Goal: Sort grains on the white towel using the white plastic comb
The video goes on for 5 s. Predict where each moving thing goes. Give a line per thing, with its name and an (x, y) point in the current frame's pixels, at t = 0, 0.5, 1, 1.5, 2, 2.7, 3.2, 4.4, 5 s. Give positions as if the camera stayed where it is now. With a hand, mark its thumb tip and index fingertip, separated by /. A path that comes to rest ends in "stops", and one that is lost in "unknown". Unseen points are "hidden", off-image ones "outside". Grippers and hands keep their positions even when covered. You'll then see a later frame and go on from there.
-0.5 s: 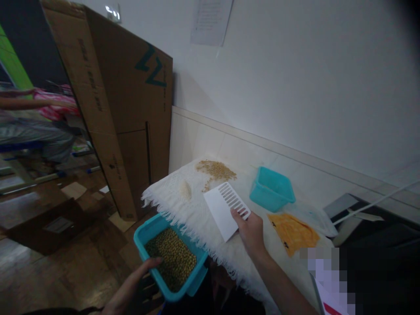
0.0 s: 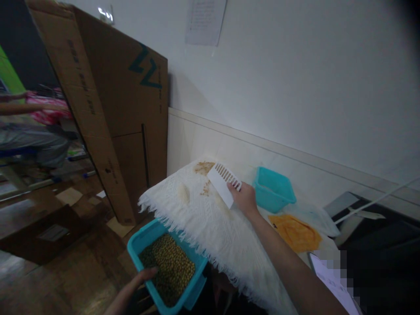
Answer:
white plastic comb: (223, 183) (217, 185) (217, 187) (211, 184) (214, 191) (220, 213) (231, 212) (236, 235) (233, 236)
small cluster of soybeans: (205, 189) (205, 189) (205, 189) (201, 192) (199, 195) (197, 216) (201, 217) stops
right hand: (230, 185)/(230, 190) (222, 186)/(224, 194) (225, 189)/(223, 188) (219, 186)/(218, 185) (225, 192)/(222, 191) (232, 212)/(229, 209) (243, 212)/(237, 209) (252, 237)/(242, 234) (247, 240)/(238, 238)

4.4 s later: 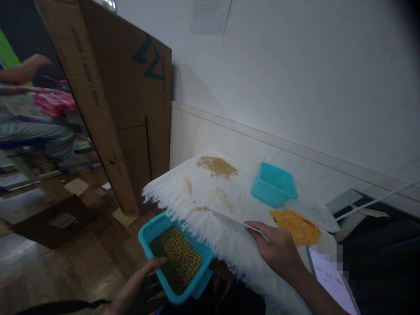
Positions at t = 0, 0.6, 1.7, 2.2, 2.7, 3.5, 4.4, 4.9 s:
white plastic comb: (236, 226) (233, 226) (228, 228) (221, 233) (225, 219) (221, 222) (222, 229) (221, 230)
small cluster of soybeans: (202, 208) (201, 209) (200, 210) (200, 209) (200, 209) (198, 212) (194, 213) (191, 215)
left hand: (161, 257)/(166, 261) (164, 257)/(168, 259) (164, 257)/(168, 259) (161, 258)/(167, 258) (162, 256)/(168, 257) (154, 271)/(164, 262) (158, 256)/(164, 260) (157, 257)/(163, 260)
right hand: (252, 227)/(242, 225) (247, 230)/(238, 229) (241, 234)/(233, 231) (237, 238)/(229, 236) (239, 222)/(233, 220) (235, 227)/(230, 224) (236, 234)/(230, 231) (235, 236)/(228, 234)

